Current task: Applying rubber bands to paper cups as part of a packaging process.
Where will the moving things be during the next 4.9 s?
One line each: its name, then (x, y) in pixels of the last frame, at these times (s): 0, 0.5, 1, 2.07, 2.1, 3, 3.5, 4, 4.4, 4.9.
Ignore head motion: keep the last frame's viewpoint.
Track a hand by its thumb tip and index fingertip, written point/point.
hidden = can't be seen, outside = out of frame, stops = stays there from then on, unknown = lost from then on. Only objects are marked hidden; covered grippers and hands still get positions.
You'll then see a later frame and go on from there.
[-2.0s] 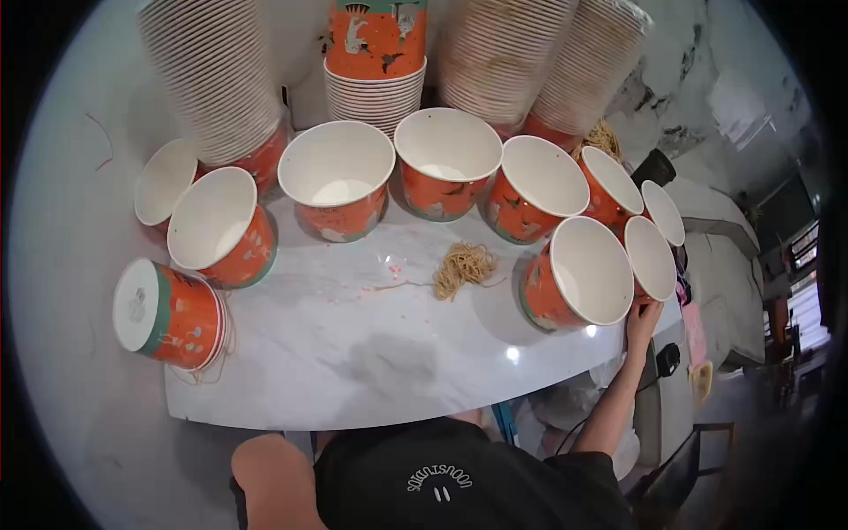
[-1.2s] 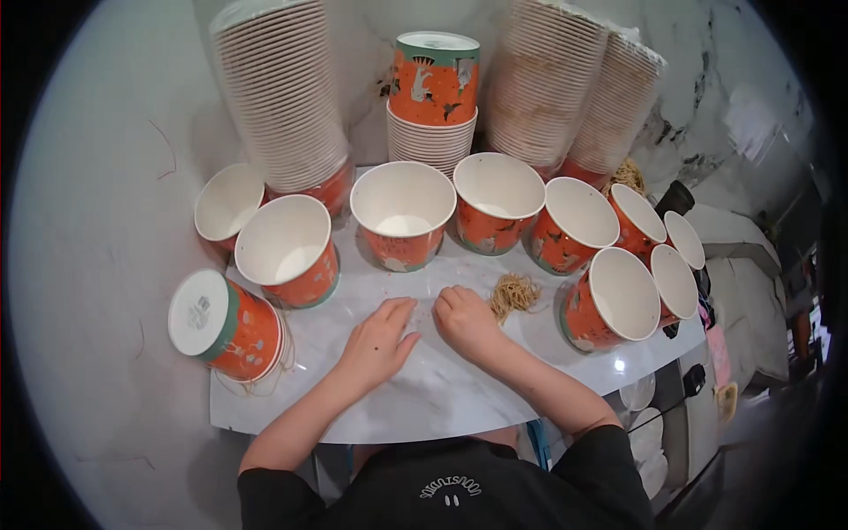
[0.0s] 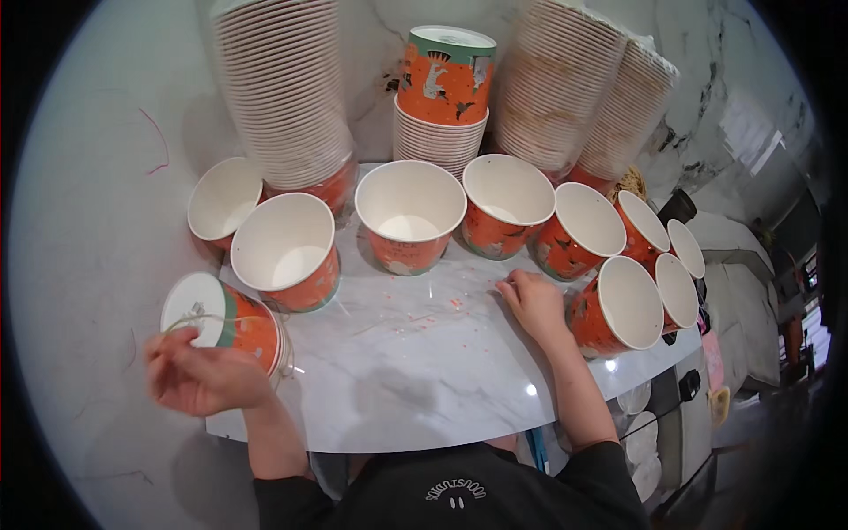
orange printed paper cup: (288, 252) (288, 252) (288, 252) (325, 294) (337, 301) (430, 305) (419, 350) (437, 306) (432, 298) (409, 292)
piece of tan twine: (205, 319) (396, 373) (416, 399) (480, 346) (482, 346) (442, 295) (426, 294) (457, 286) (454, 281) (434, 284)
left hand: (175, 340)/(167, 356) (406, 381)/(416, 362) (427, 396)/(435, 382) (322, 289)/(315, 254) (325, 293)/(319, 258) (423, 311)/(431, 284) (415, 307)/(414, 300) (423, 326)/(426, 259) (427, 331)/(435, 268) (419, 291)/(427, 278)
right hand: (501, 288)/(514, 288) (427, 374)/(413, 351) (443, 392)/(445, 384) (474, 272)/(474, 262) (473, 273)/(473, 264) (447, 301)/(450, 290) (441, 313)/(437, 292) (470, 294)/(469, 281) (468, 291)/(467, 278) (450, 299)/(449, 287)

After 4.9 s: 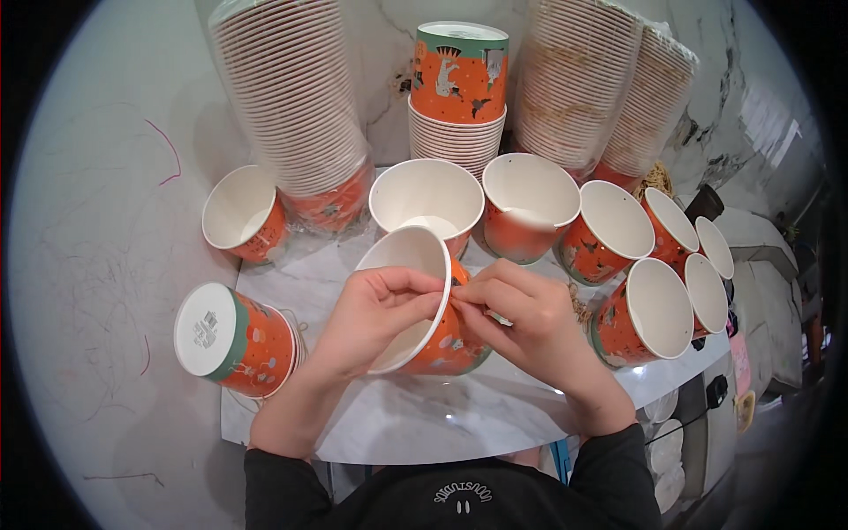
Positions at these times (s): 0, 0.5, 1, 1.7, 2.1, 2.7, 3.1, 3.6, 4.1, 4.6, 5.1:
orange printed paper cup: (424, 302) (435, 351) (424, 376) (437, 363) (445, 361) (445, 377) (457, 386) (462, 385) (474, 381) (482, 377) (484, 363)
piece of tan twine: (449, 295) (431, 308) (447, 327) (452, 339) (448, 325) (457, 271) (448, 294) (475, 285) (466, 281) (472, 292) (454, 266)
orange printed paper cup: (245, 215) (245, 215) (245, 215) (245, 215) (267, 225) stops
plastic-wrapped stack of paper cups: (295, 109) (295, 109) (295, 109) (299, 106) (321, 94) (333, 100) stops
left hand: (436, 301)/(445, 287) (422, 314)/(415, 305) (428, 315)/(429, 306) (347, 213)/(297, 205) (364, 226)/(329, 202) (453, 306)/(450, 263) (447, 304)/(438, 296) (457, 295)/(453, 288) (465, 295)/(462, 289) (469, 291)/(472, 283) (434, 254)/(448, 240)
right hand: (468, 310)/(467, 296) (455, 321)/(448, 300) (436, 337)/(434, 322) (461, 338)/(462, 336) (460, 332)/(461, 325) (462, 276)/(457, 291) (455, 284)/(448, 285) (497, 292)/(498, 279) (481, 291)/(471, 280) (484, 285)/(483, 278) (464, 268)/(466, 252)

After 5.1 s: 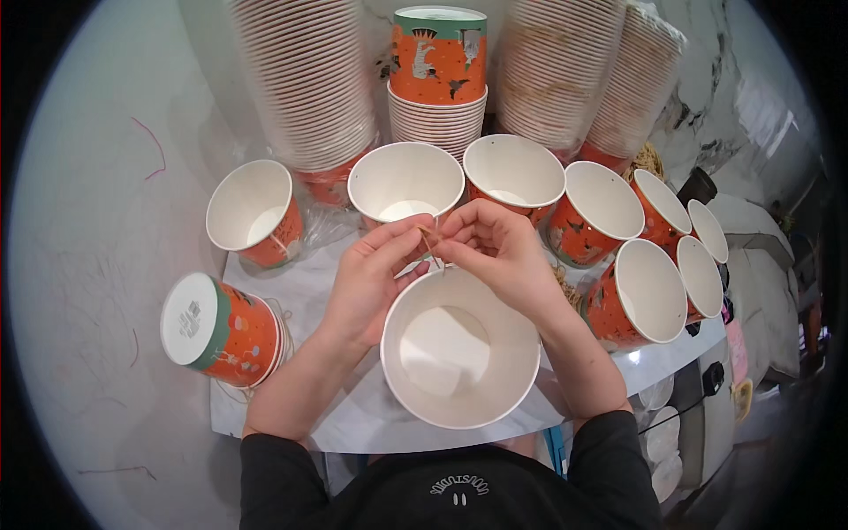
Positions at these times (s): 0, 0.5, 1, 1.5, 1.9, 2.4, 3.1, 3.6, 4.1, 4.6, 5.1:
piece of tan twine: (432, 248) (435, 251) (436, 253) (440, 267) (437, 271) (430, 276) (435, 260) (433, 258) (428, 266) stops
left hand: (411, 236)/(425, 221) (418, 244)/(438, 222) (430, 269)/(431, 230) (422, 266)/(420, 240) (427, 258)/(423, 237) (429, 259)/(420, 241) (427, 254)/(428, 227) (426, 241)/(424, 215) (424, 249)/(422, 233) (425, 257)/(425, 241) (423, 258)/(421, 248)
right hand: (441, 249)/(444, 233) (440, 258)/(436, 249) (440, 261)/(438, 258) (439, 264)/(439, 251) (439, 263)/(443, 243) (435, 279)/(441, 259) (443, 262)/(442, 253) (449, 246)/(449, 234) (436, 262)/(441, 244) (437, 263)/(440, 246) (440, 280)/(438, 265)

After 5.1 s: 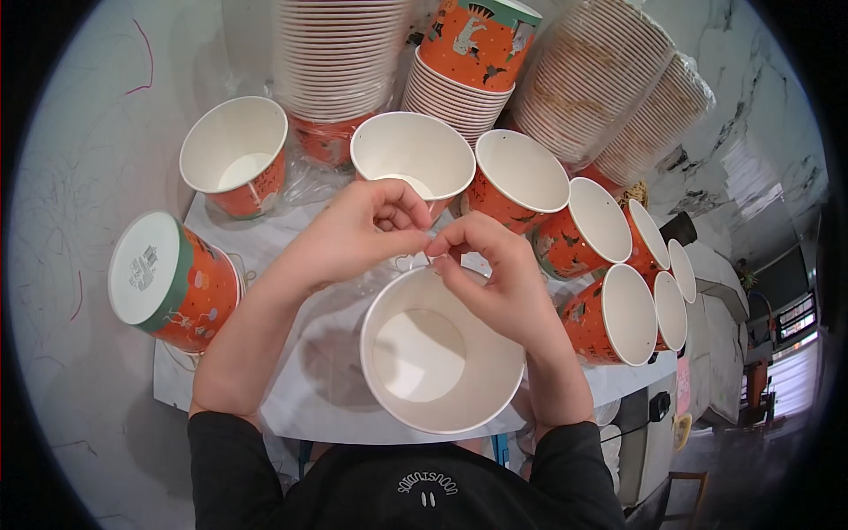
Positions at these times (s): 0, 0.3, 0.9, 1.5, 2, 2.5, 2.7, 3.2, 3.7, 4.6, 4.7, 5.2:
orange printed paper cup: (443, 350) (432, 348) (439, 350) (433, 351) (436, 357) (433, 339) (433, 336) (432, 335) (432, 336) (430, 338) (429, 335) (439, 328)
piece of tan twine: (427, 256) (423, 255) (435, 257) (433, 256) (434, 258) (433, 253) (429, 248) (425, 247) (427, 246) (430, 243) (434, 239) (446, 229)
left hand: (425, 239)/(423, 228) (438, 233)/(448, 225) (440, 239)/(433, 255) (441, 241)/(423, 269) (435, 241)/(421, 270) (429, 245)/(425, 254) (422, 246)/(422, 249) (426, 229)/(421, 233) (425, 229)/(420, 233) (422, 236)/(420, 233) (425, 232)/(424, 226) (439, 220)/(446, 211)
right hand: (439, 267)/(441, 250) (431, 270)/(447, 249) (451, 263)/(454, 252) (451, 265)/(455, 247) (460, 265)/(461, 252) (444, 257)/(446, 244) (442, 253)/(442, 240) (435, 260)/(448, 233) (445, 253)/(447, 241) (440, 255)/(442, 242) (444, 250)/(447, 236) (459, 226)/(463, 215)

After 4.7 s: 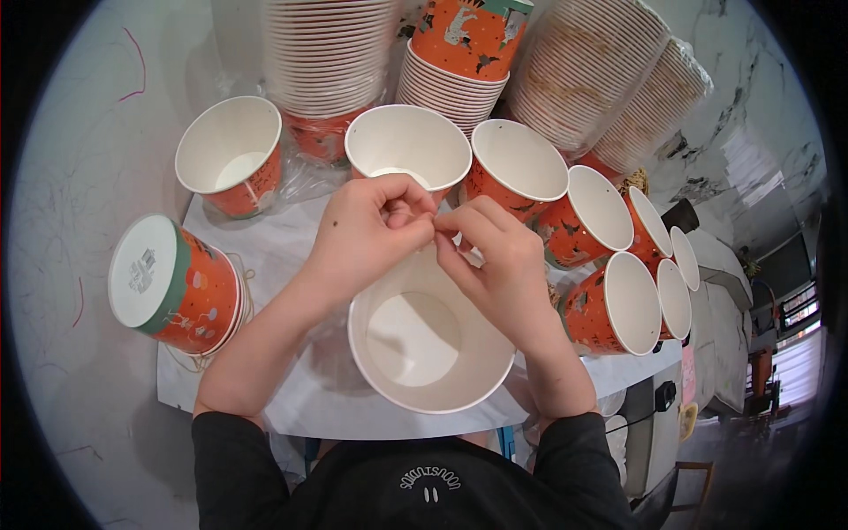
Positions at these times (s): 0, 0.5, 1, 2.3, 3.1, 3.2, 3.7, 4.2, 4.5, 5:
orange printed paper cup: (431, 329) (440, 321) (444, 327) (446, 317) (442, 332) (444, 331) (439, 332) stops
piece of tan twine: (433, 231) (445, 221) (447, 220) (449, 219) (432, 234) (434, 233) (427, 244) (432, 242) (430, 244) (424, 243)
left hand: (423, 224)/(423, 218) (437, 212)/(444, 202) (439, 213)/(443, 203) (433, 229)/(437, 219) (423, 214)/(417, 229) (426, 216)/(420, 232) (417, 232)/(416, 237) (422, 228)/(418, 232) (419, 229)/(416, 232) (420, 222)/(422, 228)
right hand: (444, 242)/(445, 227) (458, 217)/(462, 206) (457, 220)/(461, 207) (456, 224)/(455, 223) (443, 232)/(440, 230) (444, 230)/(441, 229) (441, 244)/(446, 236) (444, 243)/(449, 232) (444, 242)/(447, 234) (431, 252)/(438, 236)

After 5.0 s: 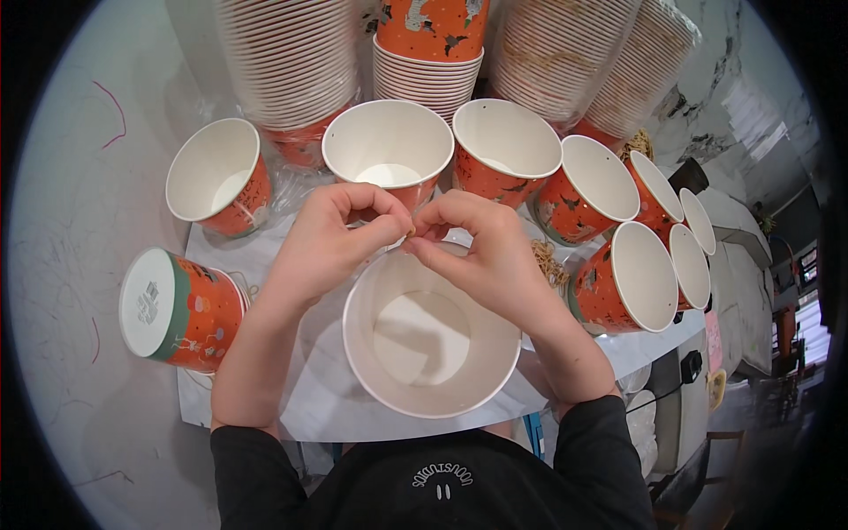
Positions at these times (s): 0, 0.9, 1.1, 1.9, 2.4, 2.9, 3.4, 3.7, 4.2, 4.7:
orange printed paper cup: (432, 330) (432, 331) (432, 331) (432, 338) (429, 340) (431, 316) (436, 284) stops
piece of tan twine: (408, 240) (412, 244) (406, 249) (397, 247) (393, 241) (344, 255) (382, 326) (411, 285) (457, 223) (464, 304)
left hand: (400, 220)/(405, 225) (402, 239)/(397, 238) (387, 247)/(381, 246) (378, 239)/(370, 241) (367, 211)/(359, 219) (318, 210)/(315, 190) (392, 275)/(378, 244) (399, 286)/(397, 251) (427, 302)/(418, 295) (399, 440)/(394, 436)
right hand: (416, 249)/(422, 231) (429, 250)/(434, 236) (433, 257)/(438, 243) (420, 259)/(429, 237) (416, 261)/(416, 248) (438, 246)/(442, 232) (404, 318)/(392, 218) (455, 255)/(438, 259) (452, 290)/(422, 247) (434, 434)/(418, 420)

